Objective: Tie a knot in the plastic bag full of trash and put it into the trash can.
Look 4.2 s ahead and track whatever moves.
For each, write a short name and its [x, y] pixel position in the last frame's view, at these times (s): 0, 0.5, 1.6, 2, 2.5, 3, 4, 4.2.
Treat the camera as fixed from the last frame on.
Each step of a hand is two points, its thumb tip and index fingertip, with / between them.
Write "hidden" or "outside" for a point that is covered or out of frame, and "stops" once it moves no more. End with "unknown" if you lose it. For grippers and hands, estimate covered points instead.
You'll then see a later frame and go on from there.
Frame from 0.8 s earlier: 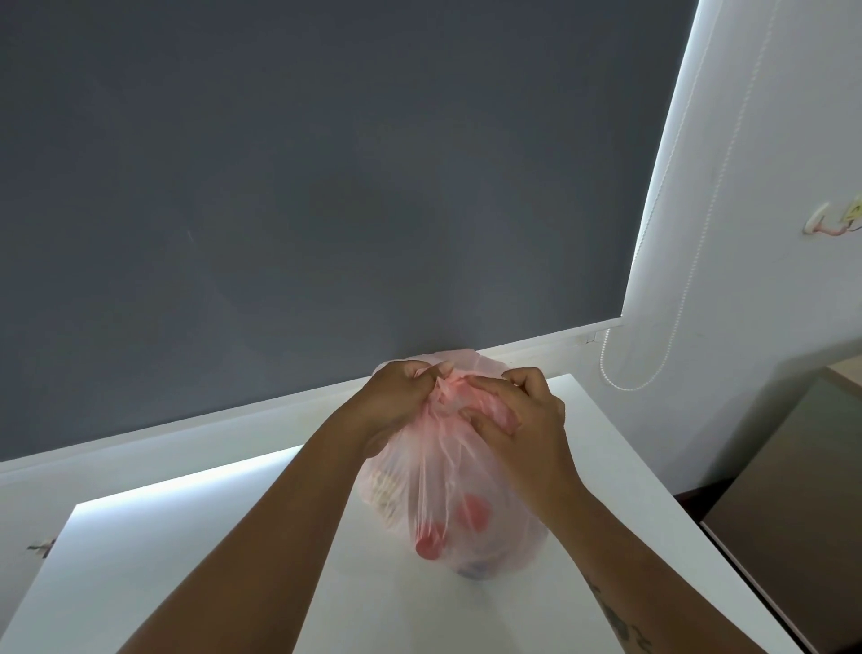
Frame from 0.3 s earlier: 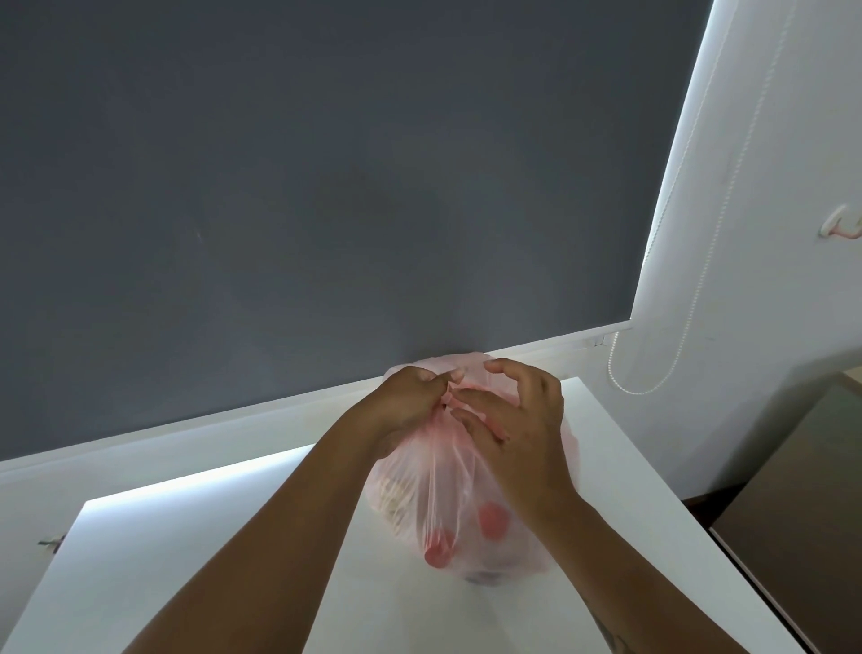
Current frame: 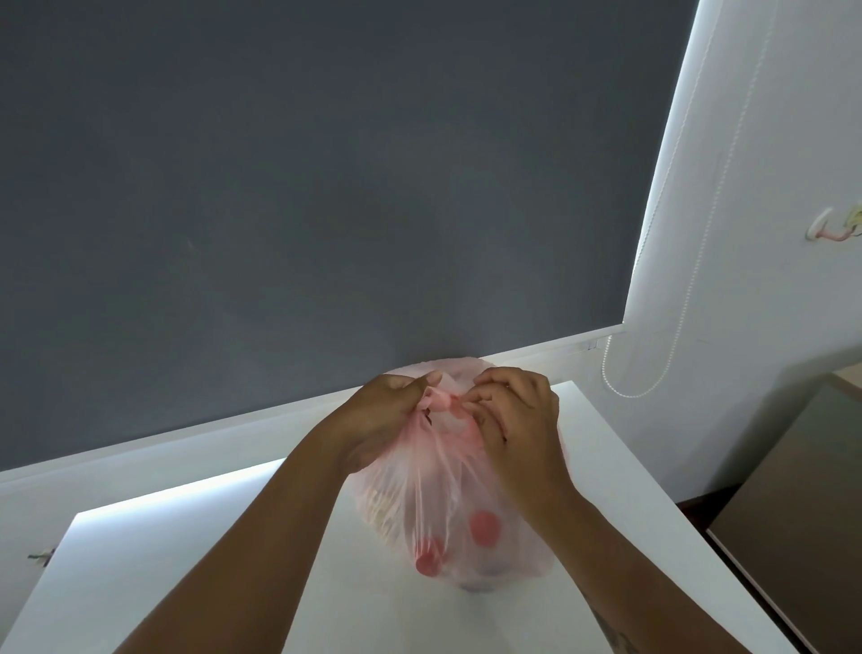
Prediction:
pink plastic trash bag: [458, 480] [459, 481] [455, 445] [467, 479] [488, 478] [636, 499] outside outside
left hand: [443, 378]/[457, 413] [454, 374]/[457, 410] [351, 356]/[356, 373] [371, 374]/[376, 395] [463, 429]/[430, 369] [601, 428]/[606, 436] [765, 610]/[752, 610] [727, 605]/[683, 595]
right hand: [478, 394]/[465, 398] [454, 404]/[444, 405] [546, 387]/[537, 394] [531, 394]/[520, 379] [471, 482]/[504, 450] [672, 483]/[661, 469] unknown

